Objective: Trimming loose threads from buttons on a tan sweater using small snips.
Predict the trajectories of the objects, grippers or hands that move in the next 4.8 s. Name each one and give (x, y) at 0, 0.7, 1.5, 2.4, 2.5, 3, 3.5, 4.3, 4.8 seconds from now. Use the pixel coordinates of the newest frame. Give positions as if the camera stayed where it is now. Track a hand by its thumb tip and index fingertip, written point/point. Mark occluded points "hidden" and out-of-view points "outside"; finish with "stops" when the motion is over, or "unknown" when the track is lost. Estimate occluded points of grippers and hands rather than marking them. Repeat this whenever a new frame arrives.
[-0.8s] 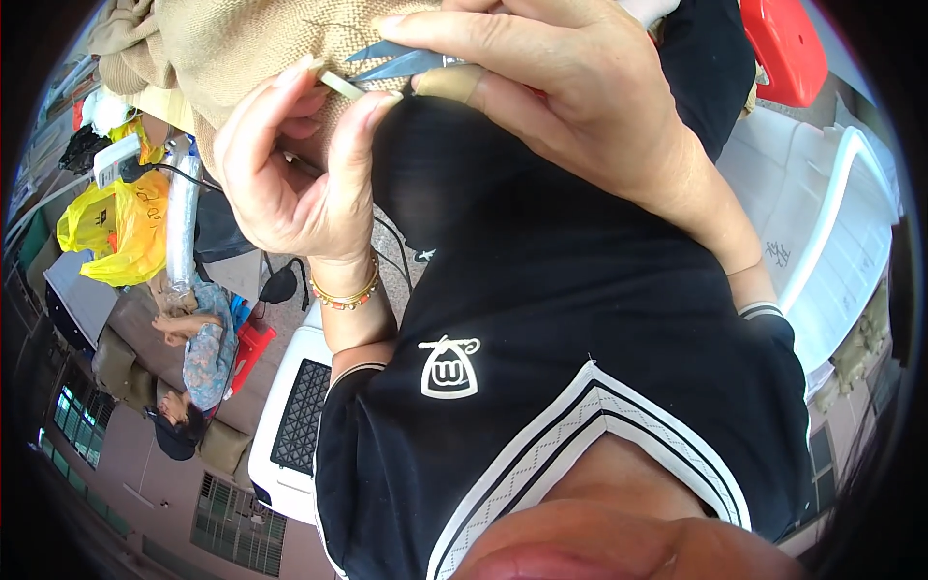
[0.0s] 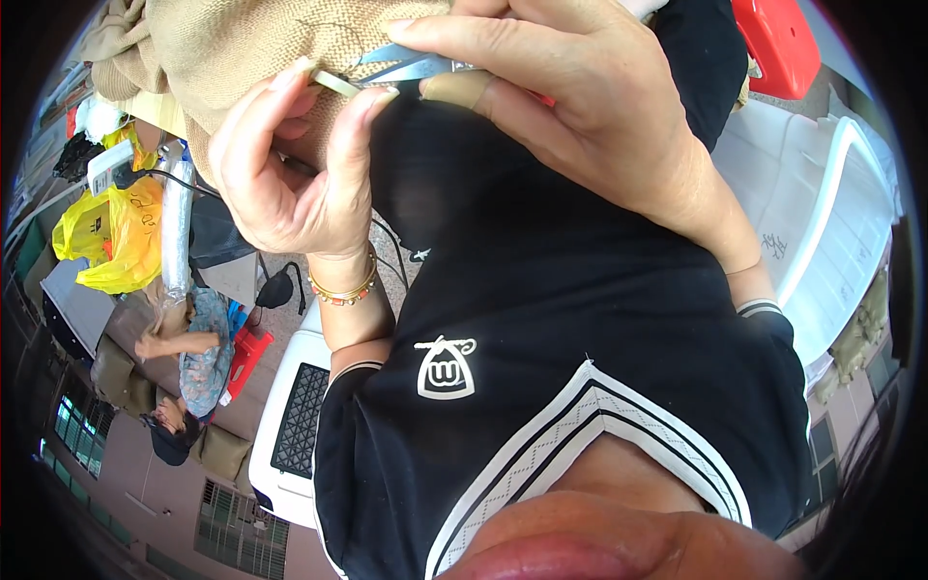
tan knit sweater with buttons: (235, 51) (233, 46) (241, 27) (316, 104) (300, 70) outside (295, 10) (290, 19) (288, 26)
small metal thread snips: (423, 64) (405, 64) (392, 60) hidden hidden hidden (487, 23) (452, 45) (454, 49)
left hand: (387, 93)/(274, 77) (386, 98)/(272, 82) (377, 99)/(269, 84) (266, 156)/(235, 132) (248, 139)/(212, 120) (389, 75)/(348, 42) (382, 83)/(360, 55) (379, 86)/(364, 66) (382, 87)/(369, 67)
right hand: (438, 52)/(418, 30) (425, 89)/(404, 40) (419, 61)/(411, 43) outside outside outside (484, 42)/outside (467, 50)/(445, 11) (470, 56)/(442, 20)

